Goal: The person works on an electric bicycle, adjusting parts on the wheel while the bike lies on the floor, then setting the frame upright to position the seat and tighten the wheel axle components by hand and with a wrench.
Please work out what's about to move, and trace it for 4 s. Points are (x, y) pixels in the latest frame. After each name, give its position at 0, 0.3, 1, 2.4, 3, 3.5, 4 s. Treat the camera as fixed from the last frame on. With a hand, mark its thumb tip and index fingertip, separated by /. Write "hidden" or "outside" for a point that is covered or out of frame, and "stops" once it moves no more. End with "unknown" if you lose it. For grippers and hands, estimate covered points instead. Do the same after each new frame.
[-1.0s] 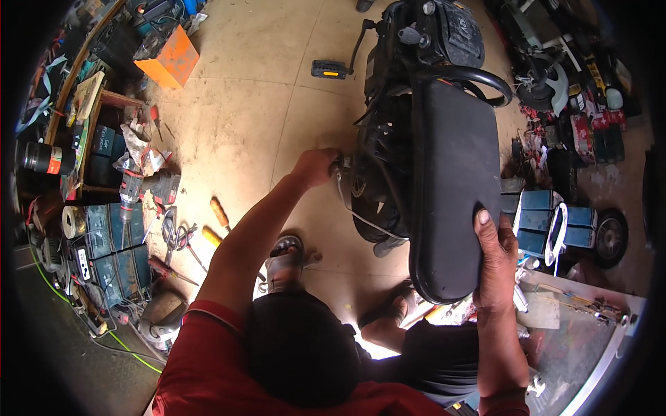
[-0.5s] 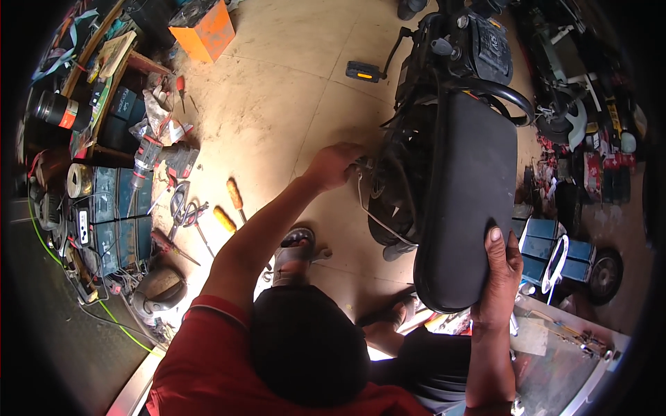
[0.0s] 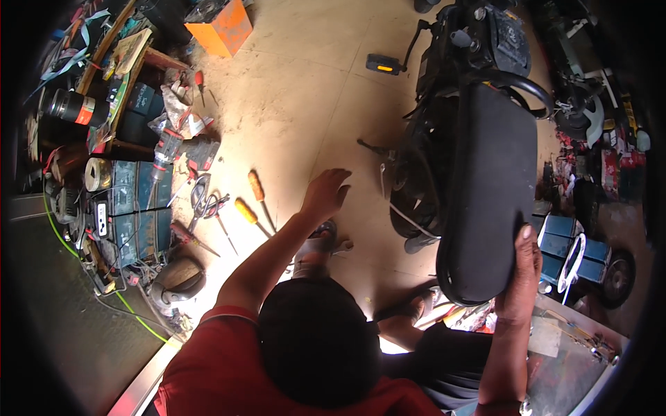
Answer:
black electric bicycle: (473, 148) (471, 155) (460, 149) (460, 149) (456, 120) (447, 127) (458, 132)
silver combination wrench: (289, 265) (289, 265) hidden (609, 310) (541, 213) (447, 208) (412, 189)
left hand: (348, 190)/(351, 175) (271, 239)/(268, 235) (301, 278)/(298, 276) (561, 361)/(576, 327) (495, 170)/(484, 110) (489, 182)/(492, 131) (494, 190)/(495, 132)
right hand: (527, 228)/(512, 213) (544, 231)/(514, 213) (435, 287)/(440, 271) unknown

